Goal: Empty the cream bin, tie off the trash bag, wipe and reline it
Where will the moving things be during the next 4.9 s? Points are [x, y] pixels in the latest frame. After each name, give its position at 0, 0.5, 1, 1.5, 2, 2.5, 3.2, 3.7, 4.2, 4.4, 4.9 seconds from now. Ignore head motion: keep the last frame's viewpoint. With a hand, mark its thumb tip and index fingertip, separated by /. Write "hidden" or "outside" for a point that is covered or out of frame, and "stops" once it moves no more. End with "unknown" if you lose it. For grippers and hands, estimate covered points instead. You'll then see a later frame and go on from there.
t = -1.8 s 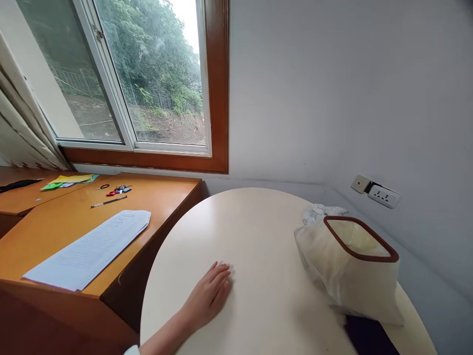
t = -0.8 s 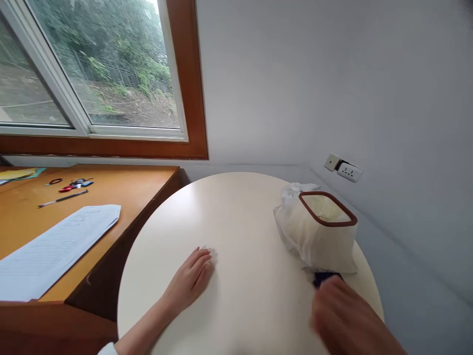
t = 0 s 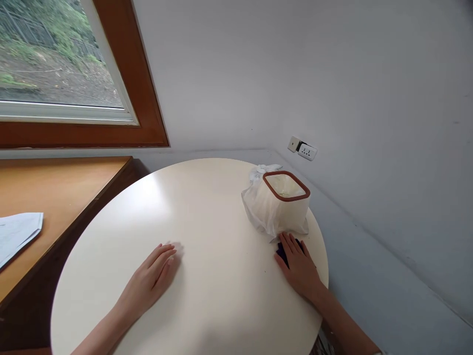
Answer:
cream plastic bin: [282, 206] [282, 206] [282, 206] [282, 206] [282, 206] [282, 206] [275, 207] [232, 214] [207, 216] stops
brown bin rim ring: [286, 185] [286, 185] [286, 185] [286, 185] [286, 185] [286, 185] [279, 186] [233, 191] [206, 193] stops
translucent white liner bag: [274, 212] [274, 212] [274, 212] [274, 212] [274, 212] [274, 212] [270, 216] [230, 227] [206, 235] stops
dark purple cloth: [285, 251] [302, 259] [297, 257] [279, 251] [291, 251] [294, 265] stops
left hand: [171, 265]/[177, 253] [167, 264]/[174, 252] [165, 262]/[172, 251] [160, 261]/[169, 251] [126, 265]/[133, 254] [137, 262]/[144, 251] [148, 263]/[152, 251] [143, 255]/[147, 246] [133, 225]/[128, 229] [137, 221]/[128, 229] [151, 209]/[147, 214]
right hand: [277, 254]/[280, 234] [302, 253]/[298, 254] [288, 251]/[295, 265] [280, 236]/[275, 241] [290, 252]/[288, 234] [291, 248]/[289, 233] [288, 203]/[288, 198] [247, 209]/[244, 194] [273, 184]/[269, 193] [289, 179]/[286, 191] [275, 178]/[279, 196]

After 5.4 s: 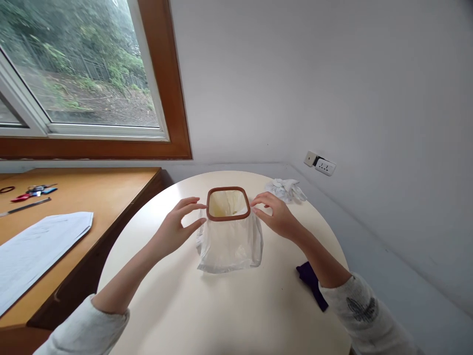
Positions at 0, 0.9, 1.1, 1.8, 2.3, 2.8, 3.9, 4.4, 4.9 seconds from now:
cream plastic bin: [228, 225] [228, 225] [228, 225] [228, 225] [228, 225] [228, 225] [228, 225] [224, 227] [222, 232]
translucent white liner bag: [229, 242] [229, 242] [229, 242] [229, 242] [229, 242] [229, 242] [229, 242] [224, 246] [224, 253]
left hand: [204, 218]/[207, 209] [213, 223]/[209, 221] [213, 223]/[209, 222] [193, 230]/[191, 218] [168, 252]/[169, 254] [165, 253]/[166, 256] [167, 253]/[168, 257] [213, 228]/[197, 196] [221, 236]/[194, 202]
right hand: [256, 209]/[251, 208] [231, 221]/[227, 219] [232, 221]/[228, 219] [286, 229]/[284, 235] [322, 270]/[320, 267] [322, 271]/[319, 268] [324, 254]/[324, 255] [225, 221]/[224, 219] [227, 217]/[224, 218]

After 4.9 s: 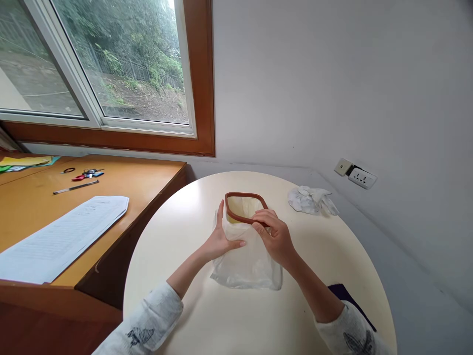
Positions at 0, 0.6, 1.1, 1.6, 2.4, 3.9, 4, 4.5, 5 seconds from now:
brown bin rim ring: [246, 208] [273, 184] [336, 246] [337, 251] [343, 253] stops
translucent white liner bag: [245, 258] [245, 258] [244, 250] [244, 250] [248, 249] [252, 188] [253, 187] [252, 189] [252, 194]
left hand: [246, 241]/[219, 200] [241, 244]/[219, 203] [202, 234]/[207, 225] [208, 260]/[214, 240] [213, 255]/[215, 257] [191, 167]/[182, 170] [192, 168]/[184, 169] [188, 174]/[180, 174] [191, 179]/[180, 176]
right hand: [255, 223]/[251, 223] [287, 206]/[279, 205] [337, 265]/[332, 263] [336, 266]/[329, 255] [285, 267]/[278, 267] [335, 185]/[338, 190] [336, 177]/[339, 182] [335, 177]/[338, 182] [331, 182]/[339, 191]

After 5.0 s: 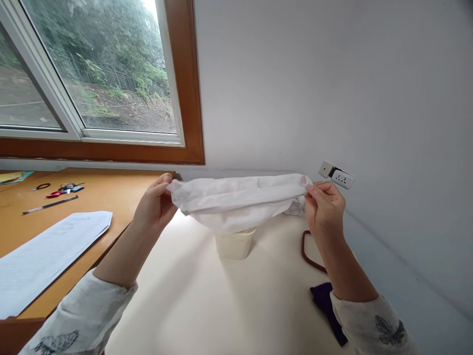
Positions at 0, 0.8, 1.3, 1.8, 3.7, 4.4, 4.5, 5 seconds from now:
translucent white liner bag: [236, 202] [234, 230] [233, 262] [205, 266] [170, 274] [166, 233] [168, 233] [172, 235]
left hand: [176, 191]/[164, 189] [197, 222]/[191, 223] [230, 289]/[227, 231] [186, 191]/[195, 202] [197, 242]/[196, 237] [163, 234]/[152, 217] [165, 234]/[159, 216] [175, 228]/[175, 213]
right hand: [308, 187]/[316, 195] [275, 215]/[275, 215] [249, 279]/[241, 275] [244, 250]/[249, 215] [163, 200]/[139, 190] [234, 194]/[232, 178] [248, 209]/[245, 193] [324, 318]/[322, 293]

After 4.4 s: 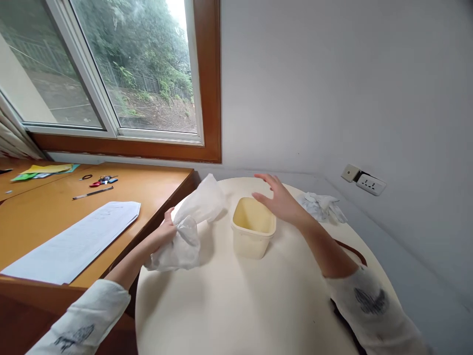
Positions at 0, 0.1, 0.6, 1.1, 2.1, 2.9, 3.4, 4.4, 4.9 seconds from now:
cream plastic bin: [253, 229] [253, 229] [253, 229] [253, 229] [253, 229] [253, 229] [263, 219] stops
crumpled white plastic bag: [323, 208] [323, 208] [323, 208] [323, 208] [323, 208] [323, 208] [320, 199] [287, 288] [249, 288]
dark purple cloth: [342, 319] [342, 319] [351, 320] [340, 309] [318, 304] [321, 307] stops
left hand: [185, 226]/[176, 209] [187, 226]/[182, 209] [196, 221]/[195, 207] [207, 231]/[208, 218] [205, 247]/[209, 234] [245, 240]/[231, 207] [258, 231]/[253, 215] [259, 270]/[272, 262] [242, 259]/[244, 266]
right hand: [256, 192]/[254, 176] [270, 208]/[267, 192] [346, 330]/[344, 303] [337, 326]/[325, 301] [317, 316]/[312, 317] [332, 208]/[338, 195] [326, 189]/[322, 185] [293, 244]/[289, 245] [257, 280]/[254, 272]

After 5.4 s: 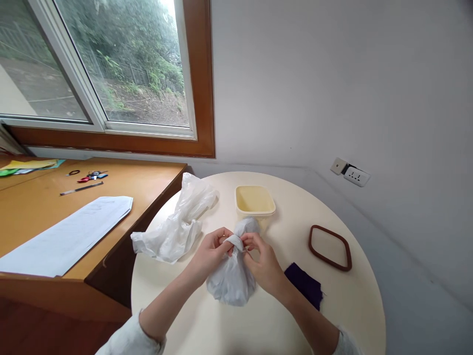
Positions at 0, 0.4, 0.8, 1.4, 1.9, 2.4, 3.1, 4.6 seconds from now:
crumpled white plastic bag: [234, 268] [238, 264] [232, 264] [234, 268] [234, 267] [225, 276] [236, 275] [233, 176]
left hand: [236, 242]/[236, 245] [237, 246]/[241, 248] [232, 242]/[233, 245] [233, 239]/[231, 246] [222, 236]/[220, 242] [227, 243]/[221, 248] [227, 247]/[230, 255] [216, 172]/[219, 178]
right hand: [245, 252]/[240, 244] [243, 247]/[240, 247] [242, 248]/[243, 249] [239, 251]/[243, 246] [247, 259]/[249, 261] [235, 270]/[236, 261] [249, 261]/[258, 265] [310, 162]/[315, 159]

